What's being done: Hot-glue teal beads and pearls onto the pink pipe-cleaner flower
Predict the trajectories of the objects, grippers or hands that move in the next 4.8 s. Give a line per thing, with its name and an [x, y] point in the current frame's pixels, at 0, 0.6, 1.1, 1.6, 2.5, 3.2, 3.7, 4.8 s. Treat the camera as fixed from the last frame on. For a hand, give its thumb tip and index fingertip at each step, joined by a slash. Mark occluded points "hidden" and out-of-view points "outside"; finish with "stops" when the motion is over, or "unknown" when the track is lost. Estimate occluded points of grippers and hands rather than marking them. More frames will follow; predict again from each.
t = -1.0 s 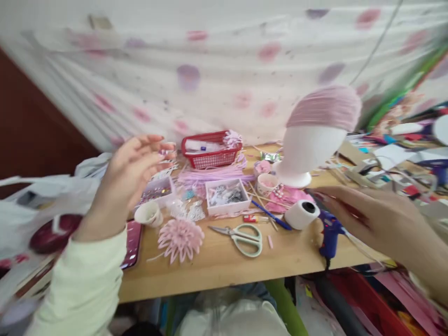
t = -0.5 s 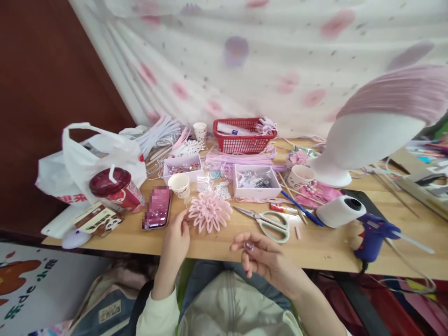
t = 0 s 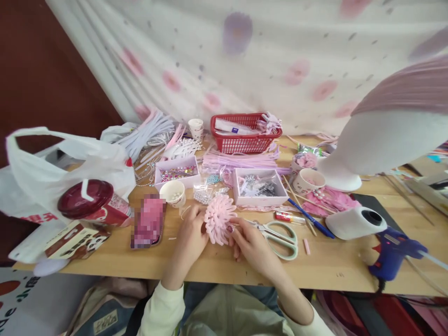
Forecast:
pink pipe-cleaner flower: [220, 218] [246, 241] [250, 240] [253, 244] [257, 249] [253, 249] [251, 248] [247, 225]
white pearl bead: hidden hidden [261, 234] [253, 233] [259, 238] [258, 242] [256, 244] [274, 232]
left hand: [207, 224]/[216, 218] [253, 242]/[248, 249] [255, 238]/[253, 250] [253, 238]/[256, 253] [261, 246]/[261, 261] unknown
right hand: [229, 229]/[225, 224] [268, 235]/[253, 214] [269, 234]/[260, 231] [259, 232]/[254, 231] [266, 230]/[259, 230] [270, 239]/[258, 242] [272, 242]/[260, 243] [286, 244]/[284, 238]

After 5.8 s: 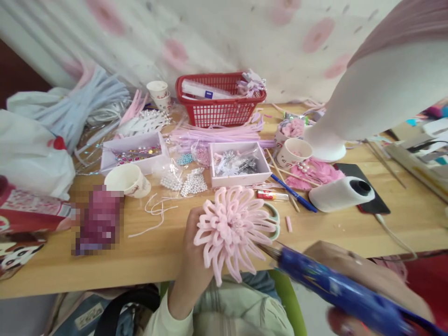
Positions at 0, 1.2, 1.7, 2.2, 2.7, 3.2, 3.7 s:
blue hot glue gun: [343, 293] [313, 281] [310, 279] [306, 277] [310, 283] [309, 277] [308, 282]
left hand: [224, 229]/[216, 220] [211, 221]/[211, 223] [212, 225]/[214, 228] [217, 224]/[218, 222] [217, 228]/[215, 226] [212, 227]/[212, 222] [223, 229]/[224, 240]
right hand: [319, 303]/[305, 278] [277, 287]/[286, 270] [272, 280]/[291, 272] [269, 282]/[287, 271] [271, 288]/[284, 271] [267, 273]/[284, 267] [266, 276]/[287, 271]

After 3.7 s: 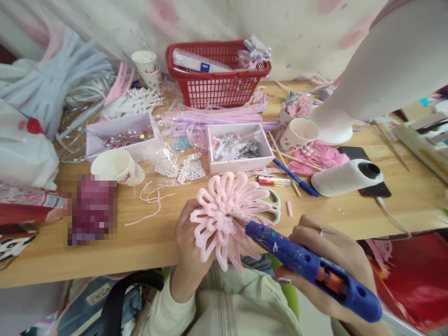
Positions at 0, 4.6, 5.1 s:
blue hot glue gun: [314, 269] [415, 187] [415, 187]
white pearl bead: hidden [277, 204] [268, 208]
right hand: [269, 262]/[290, 257] [267, 208]/[272, 200] [263, 216]/[262, 205]

